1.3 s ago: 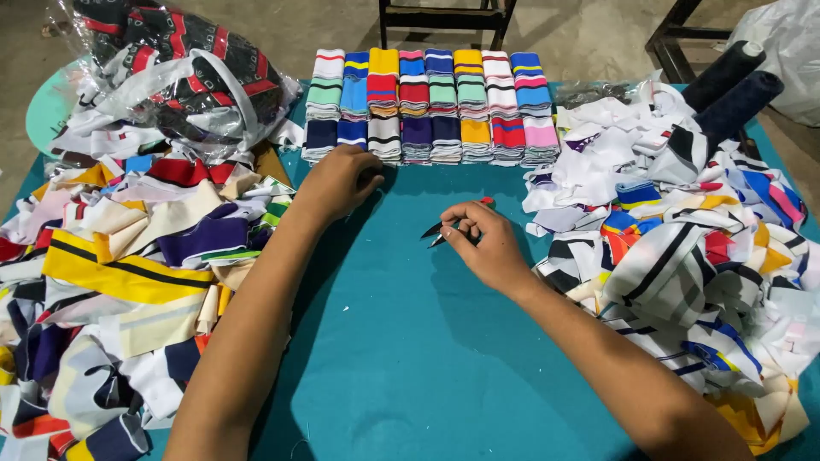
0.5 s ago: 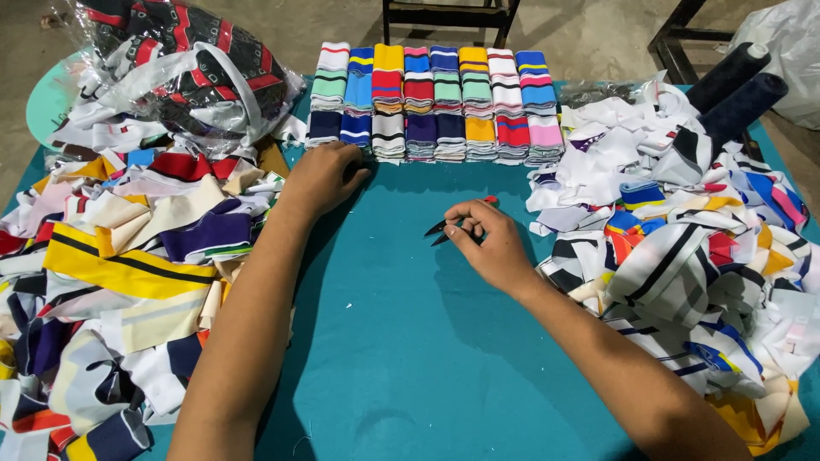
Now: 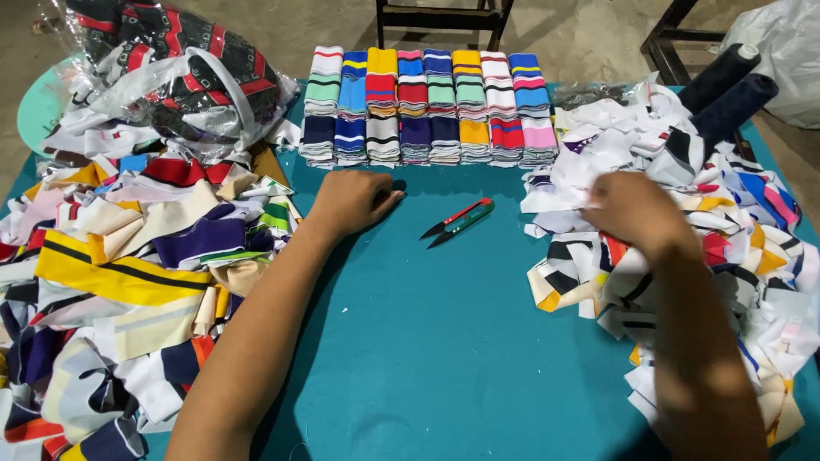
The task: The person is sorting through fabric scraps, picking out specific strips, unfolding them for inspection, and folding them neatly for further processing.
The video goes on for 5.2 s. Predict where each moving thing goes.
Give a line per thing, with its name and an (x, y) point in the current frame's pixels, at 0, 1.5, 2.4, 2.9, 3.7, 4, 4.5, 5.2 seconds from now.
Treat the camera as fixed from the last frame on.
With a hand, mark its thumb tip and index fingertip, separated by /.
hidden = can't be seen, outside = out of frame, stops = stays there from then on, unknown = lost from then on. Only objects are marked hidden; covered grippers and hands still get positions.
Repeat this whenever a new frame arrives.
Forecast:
navy and orange striped fabric strip: (616, 248) (551, 241) (482, 220) (422, 174) (362, 219) (378, 222) (370, 234) (398, 240)
left hand: (401, 195)/(380, 200) (486, 251)/(494, 193) (450, 236)/(442, 243) (314, 162)/(324, 157) (319, 205)/(338, 161) (352, 190)/(370, 177) (340, 242)/(345, 195) (437, 225)/(444, 216)
right hand: (583, 213)/(589, 208) (512, 202)/(505, 201) (514, 220)/(494, 218) (580, 198)/(554, 204) (551, 187)/(532, 157) (495, 217)/(500, 227) (478, 227)/(473, 240) (463, 226)/(444, 231)

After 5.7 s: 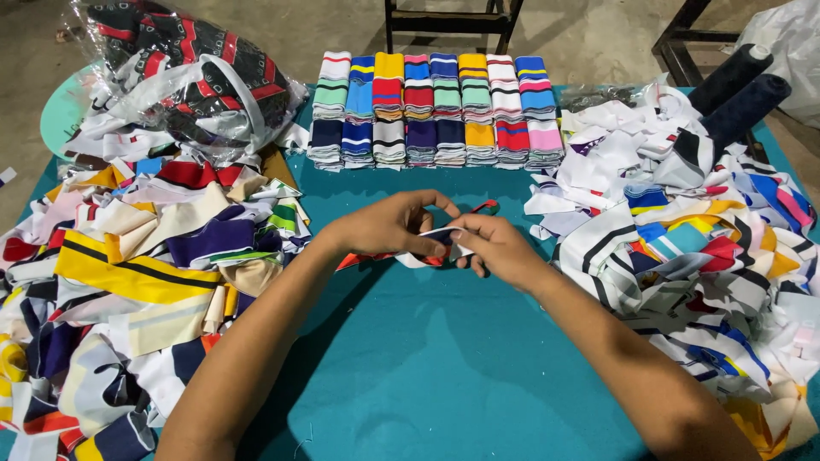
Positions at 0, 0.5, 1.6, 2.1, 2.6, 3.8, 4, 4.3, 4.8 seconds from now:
red and green thread snips: (482, 210) (482, 210) (449, 228) (453, 220) (456, 207) (446, 217) stops
navy and orange striped fabric strip: (410, 252) (413, 256) (392, 265) (388, 264) (391, 267) (398, 269) stops
left hand: (445, 251)/(458, 219) (399, 283)/(397, 230) (426, 211)/(429, 209) (418, 210)/(423, 178) (430, 221)/(429, 188) (436, 230)/(440, 193) (435, 230)/(439, 195) (435, 229)/(439, 193) (435, 224)/(441, 203)
right hand: (453, 234)/(442, 237) (457, 243)/(444, 243) (459, 226)/(454, 215) (458, 219)/(456, 215) (465, 202)/(457, 205) (448, 210)/(438, 223) (450, 213)/(442, 217) (455, 207)/(448, 224) (448, 211)/(438, 225)

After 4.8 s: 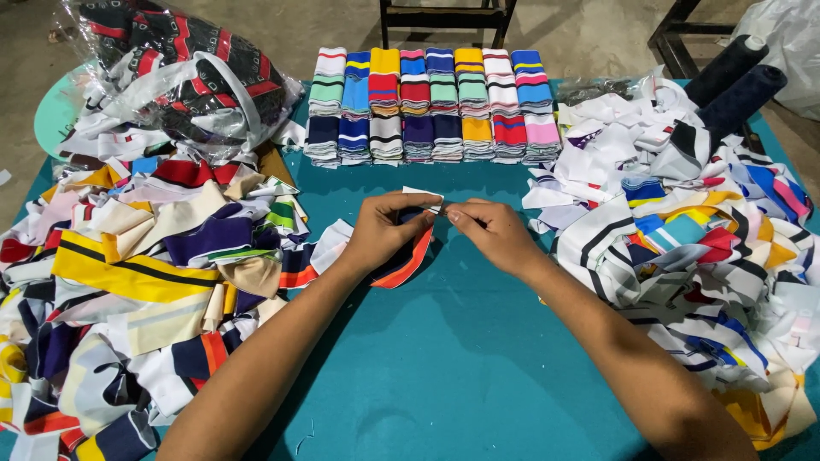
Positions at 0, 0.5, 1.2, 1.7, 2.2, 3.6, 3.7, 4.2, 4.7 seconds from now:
left hand: (436, 220)/(442, 199) (427, 210)/(434, 189) (436, 221)/(435, 185) (444, 233)/(445, 194) (445, 230)/(443, 188) (446, 231)/(444, 186) (445, 230)/(443, 185) (441, 225)/(438, 179) (450, 234)/(450, 188)
right hand: (450, 206)/(440, 220) (462, 198)/(459, 224) (461, 207)/(458, 230) (459, 216)/(450, 226) (460, 211)/(449, 222) (457, 214)/(447, 222) (459, 213)/(449, 222) (463, 213)/(454, 224) (454, 213)/(446, 229)

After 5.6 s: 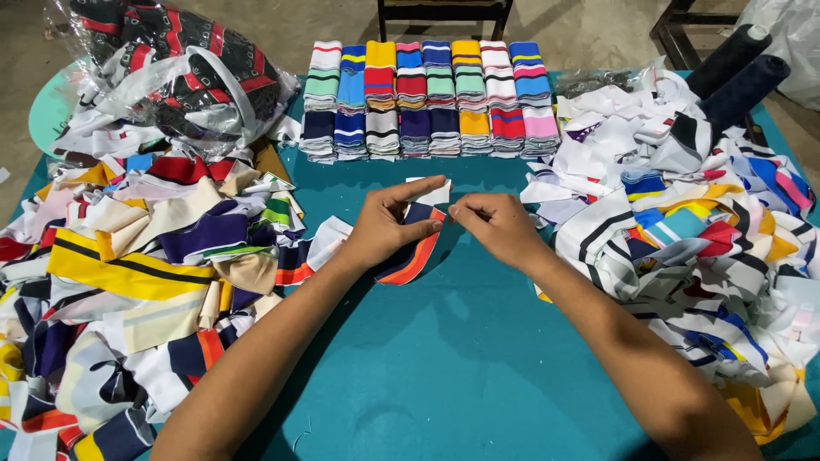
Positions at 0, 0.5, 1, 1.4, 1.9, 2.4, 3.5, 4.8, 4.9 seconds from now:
navy and orange striped fabric strip: (406, 262) (409, 263) (409, 262) (410, 262) (412, 267) (413, 267) (411, 271) (415, 254) (423, 246)
left hand: (447, 225)/(445, 175) (449, 230)/(449, 180) (448, 232)/(448, 177) (450, 235)/(451, 181) (451, 239)/(454, 179) (452, 244)/(455, 181) (456, 254)/(460, 179) (453, 201)/(477, 176) (425, 191)/(448, 169)
right hand: (455, 201)/(459, 229) (447, 200)/(470, 233) (447, 200)/(466, 233) (446, 205)/(469, 233) (443, 207)/(460, 237) (446, 205)/(457, 234) (458, 201)/(457, 207) (410, 266)/(394, 259) (421, 265)/(417, 268)

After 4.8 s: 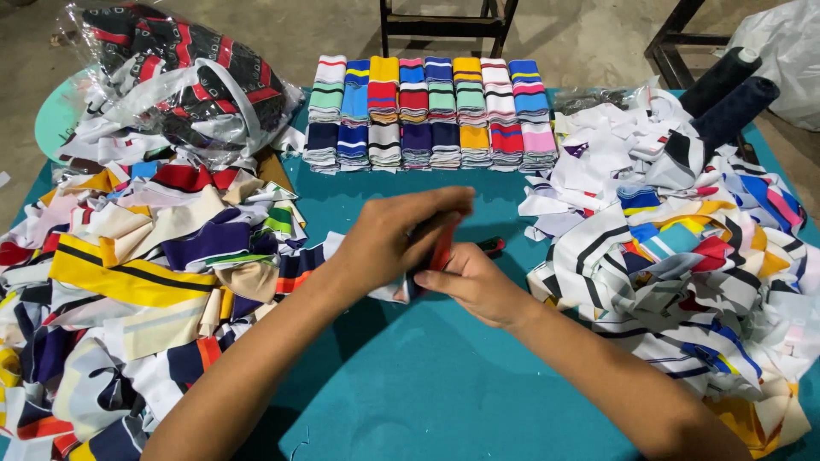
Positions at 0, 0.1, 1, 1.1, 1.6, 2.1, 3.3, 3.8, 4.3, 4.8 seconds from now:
red and green thread snips: (487, 247) (487, 247) (487, 247) hidden hidden hidden (465, 198) (448, 216) (443, 219) (442, 224)
navy and orange striped fabric strip: (416, 269) (424, 261) (424, 254) (426, 257) (407, 267) (396, 277) (375, 254) (380, 259) (376, 270) (384, 265)
left hand: (455, 218)/(478, 194) (427, 207)/(450, 187) (324, 213)/(304, 179) (414, 264)/(413, 195) (343, 270)/(358, 244) (388, 289)/(406, 219) (396, 200)/(391, 153) (412, 209)/(418, 187) (410, 215)/(415, 198) (414, 212)/(415, 186)
right hand: (411, 280)/(395, 273) (422, 280)/(418, 282) (488, 260)/(474, 255) (470, 276)/(454, 269) (473, 268)/(468, 268) (446, 278)/(437, 281) (479, 200)/(470, 205) (466, 219)/(458, 212) (466, 223)/(456, 217) (461, 215)/(444, 221)

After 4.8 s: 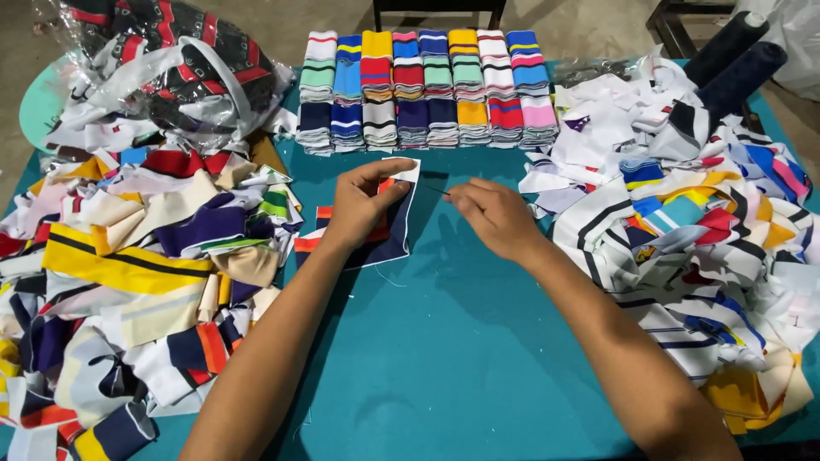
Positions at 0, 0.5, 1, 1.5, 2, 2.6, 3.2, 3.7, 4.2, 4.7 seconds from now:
navy and orange striped fabric strip: (383, 241) (391, 243) (394, 246) (395, 246) (395, 246) (396, 246) (397, 249) stops
left hand: (412, 186)/(413, 159) (430, 209)/(433, 172) (436, 214)/(437, 174) (437, 214)/(437, 170) (437, 212)/(435, 168) (437, 212)/(434, 166) (438, 215)/(437, 165) (438, 216)/(439, 167) (442, 220)/(445, 171) (446, 222)/(451, 171)
right hand: (461, 187)/(444, 195) (453, 192)/(445, 207) (455, 198)/(448, 210) (456, 196)/(451, 213) (455, 197)/(450, 213) (455, 196)/(451, 214) (450, 194)/(450, 217) (448, 192)/(448, 217) (448, 193)/(445, 217) (443, 193)/(465, 227)

